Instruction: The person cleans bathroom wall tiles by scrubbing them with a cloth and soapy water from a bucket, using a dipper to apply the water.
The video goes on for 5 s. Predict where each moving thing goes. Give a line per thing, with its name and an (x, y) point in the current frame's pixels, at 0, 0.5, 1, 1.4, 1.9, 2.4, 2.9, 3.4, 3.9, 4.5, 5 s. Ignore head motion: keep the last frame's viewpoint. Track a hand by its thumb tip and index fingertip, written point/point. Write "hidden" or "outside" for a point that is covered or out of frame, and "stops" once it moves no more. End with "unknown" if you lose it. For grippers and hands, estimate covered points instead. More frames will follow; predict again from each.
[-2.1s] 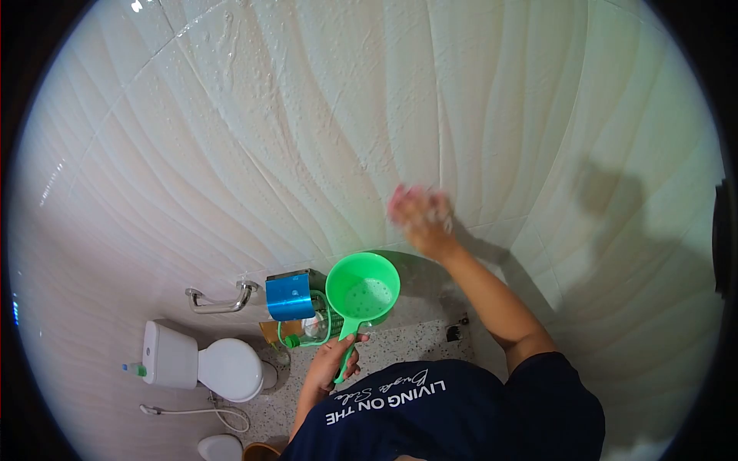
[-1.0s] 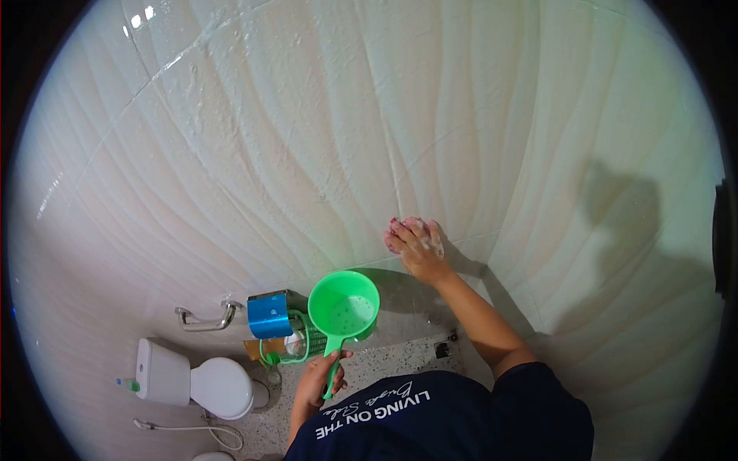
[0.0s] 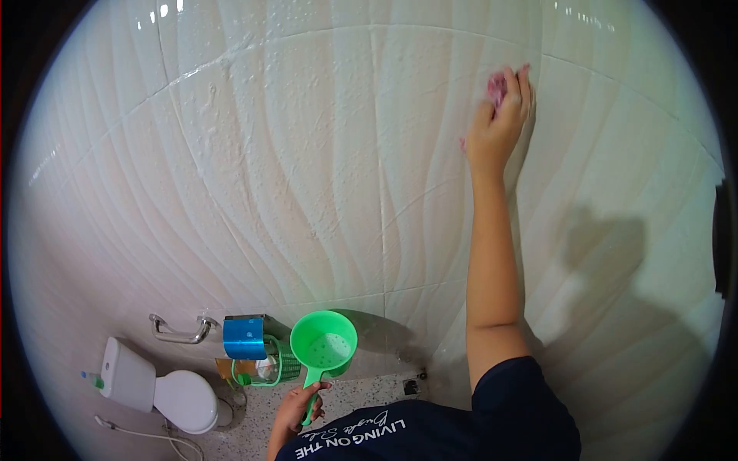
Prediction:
green plastic dipper: (323, 345) (321, 356) (304, 372) (303, 376) (305, 376) (300, 381) (303, 383) (304, 387) (308, 384) (314, 385) (319, 386)
pink cloth: (496, 95) (362, 184) (316, 285) (342, 321) (295, 284) (285, 310) (392, 283) (389, 295) (376, 328) (409, 310) (405, 339)
left hand: (316, 383)/(328, 388) (315, 391)/(326, 395) (304, 405)/(316, 409) (303, 411)/(315, 415) (303, 410)/(313, 420) (297, 417)/(299, 429) (293, 420)/(292, 429) (290, 420)/(288, 429) (294, 417)/(293, 425) (302, 418)/(299, 426) (308, 418)/(306, 426)
right hand: (488, 105)/(504, 75) (361, 213)/(347, 197) (318, 300)/(296, 295) (338, 334)/(318, 329) (299, 302)/(279, 290) (289, 322)/(270, 312) (390, 281)/(410, 270) (389, 299)/(406, 291) (388, 325)/(393, 320) (408, 315)/(423, 307) (410, 333)/(412, 330)

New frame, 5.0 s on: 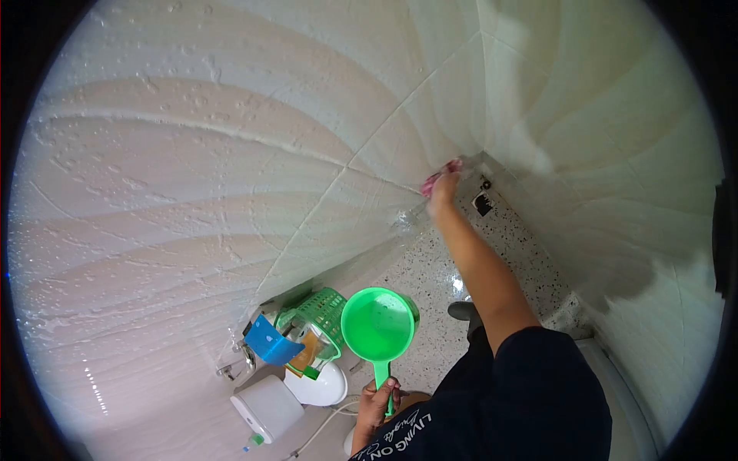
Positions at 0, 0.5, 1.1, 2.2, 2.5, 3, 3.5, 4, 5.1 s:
green plastic dipper: (378, 327) (380, 335) (387, 347) (395, 336) (401, 317) (414, 303) (415, 302) (415, 308) (409, 306)
pink cloth: (439, 179) (410, 194) (342, 264) (414, 213) (414, 209) (460, 171) (475, 159) (421, 221) (415, 182)
left hand: (392, 378)/(397, 386) (394, 385)/(403, 383) (395, 395)/(404, 393) (408, 377)/(415, 377) (416, 355)/(422, 356) (425, 337)/(429, 340) (425, 334)/(428, 337) (424, 339)/(427, 342) (415, 349)/(420, 353)
right hand: (440, 167)/(440, 161) (415, 179)/(413, 173) (347, 251)/(341, 250) (409, 207)/(408, 203) (411, 214)/(423, 194) (456, 174)/(465, 166) (467, 164)/(478, 155) (421, 217)/(433, 206) (408, 195)/(413, 171)

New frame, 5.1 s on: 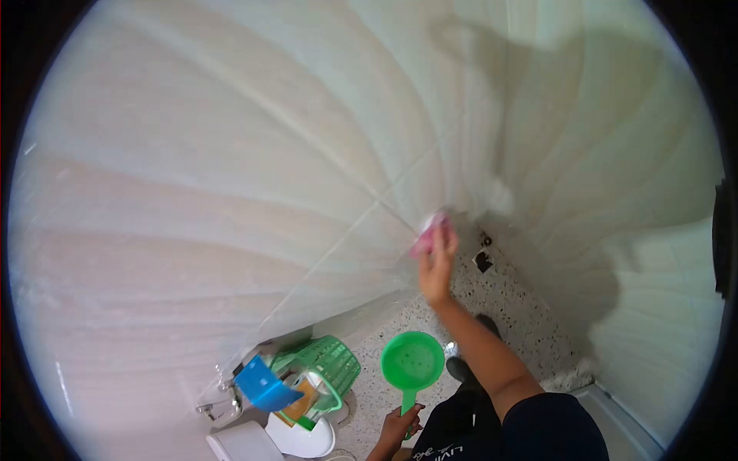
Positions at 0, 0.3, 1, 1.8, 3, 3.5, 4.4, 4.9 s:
green plastic dipper: (413, 363) (398, 369) (376, 401) outside outside outside outside outside
pink cloth: (429, 235) (322, 267) (252, 288) (164, 314) hidden hidden (144, 409) (173, 407)
left hand: (418, 406)/(423, 410) (403, 418)/(410, 419) (390, 446)/(398, 444) outside outside outside outside outside
right hand: (421, 248)/(429, 223) (349, 277)/(322, 260) (400, 362)/(395, 355) (187, 306)/(152, 321) unknown

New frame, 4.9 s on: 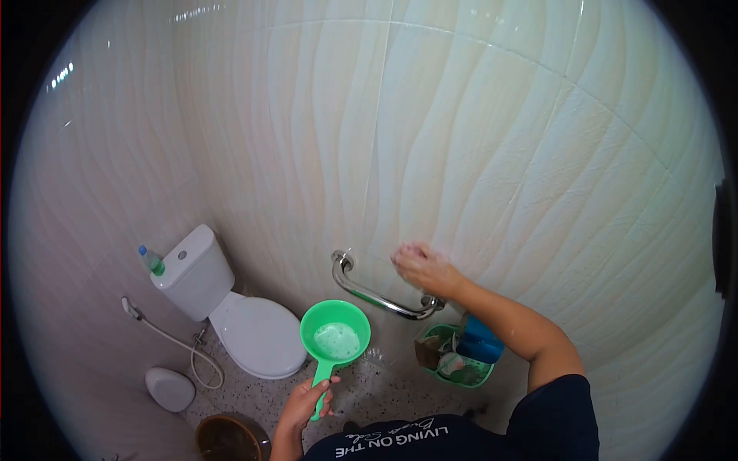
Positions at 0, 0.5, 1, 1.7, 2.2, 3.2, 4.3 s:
green plastic dipper: (334, 334) (337, 331) (355, 337) (328, 348) (320, 353) (305, 348) (331, 366)
pink cloth: (409, 252) (587, 217) (536, 125) (440, 111) (406, 57) (454, 277) (432, 156)
left hand: (327, 382)/(337, 381) (328, 377)/(336, 381) (342, 384)/(349, 388) (332, 397)/(328, 404) (324, 404)/(327, 403) (313, 399)/(314, 397) (350, 413)/(351, 410)
right hand: (417, 264)/(402, 254) (577, 233)/(587, 211) (541, 157)/(532, 126) (458, 115)/(438, 102) (420, 81)/(401, 61) (469, 289)/(458, 276) (435, 184)/(425, 164)

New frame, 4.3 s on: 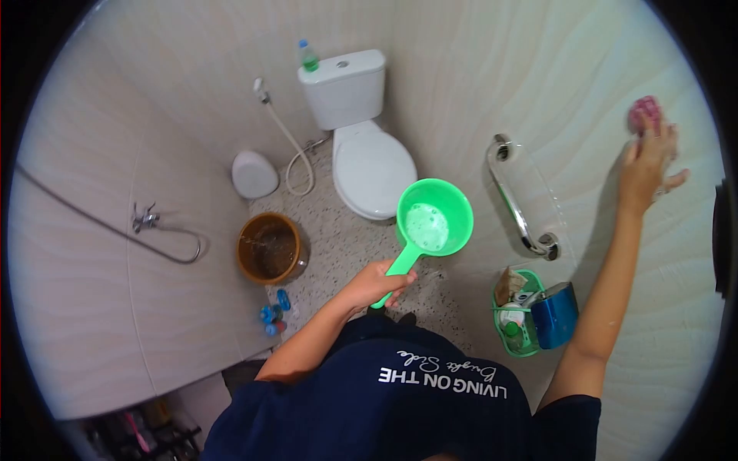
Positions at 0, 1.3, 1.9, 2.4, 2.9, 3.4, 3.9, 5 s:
green plastic dipper: (432, 221) (423, 195) (356, 157) (321, 143) (325, 131) (338, 115) (354, 129) (427, 141)
pink cloth: (645, 115) (467, 252) (382, 204) (346, 182) (342, 173) (347, 175) (499, 175) (510, 188)
left hand: (411, 279)/(413, 278) (428, 265)/(421, 263) (218, 183)/(213, 175) (139, 198)/(136, 206) (154, 191)/(151, 198) (328, 160)/(333, 172) (330, 156)/(343, 167) (394, 166)/(399, 172)
right hand: (633, 141)/(636, 115) (461, 218)/(456, 234) (370, 175)/(374, 188) (335, 155)/(337, 168) (336, 143)/(339, 161) (352, 131)/(351, 150) (496, 173)/(505, 169) (500, 196)/(507, 184)

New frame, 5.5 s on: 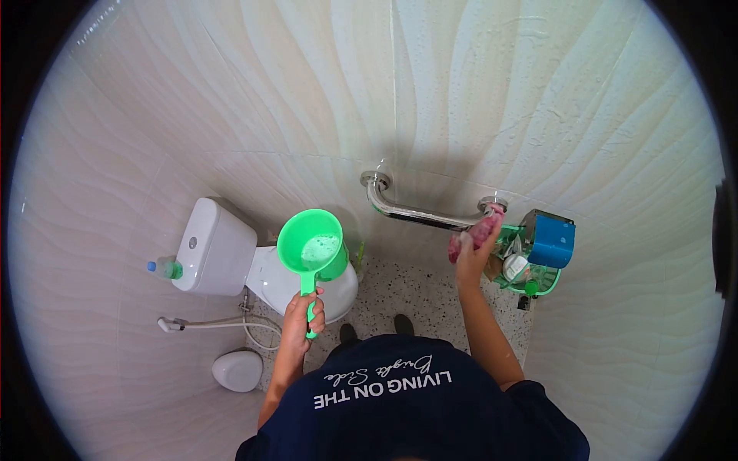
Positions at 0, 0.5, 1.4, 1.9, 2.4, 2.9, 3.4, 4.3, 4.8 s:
green plastic dipper: (311, 247) (312, 249) (300, 262) (298, 263) (306, 264) (319, 272) (317, 269) (252, 263) (276, 263)
pink cloth: (477, 234) (468, 239) (425, 192) (464, 143) (332, 139) (346, 265) (346, 101) outside (336, 114)
left hand: (312, 293)/(319, 292) (314, 296)/(322, 294) (313, 304)/(320, 301) (310, 307)/(318, 305) (315, 310)/(320, 312) (331, 316)/(333, 321) (328, 316)/(331, 322) (261, 306)/(265, 312) (277, 309)/(285, 311)
right hand: (471, 231)/(491, 217) (475, 239)/(478, 220) (438, 198)/(424, 193) (477, 164)/(464, 145) (370, 140)/(337, 134) (348, 272)/(344, 266) (335, 101)/(331, 82) outside (361, 140)/(338, 125)

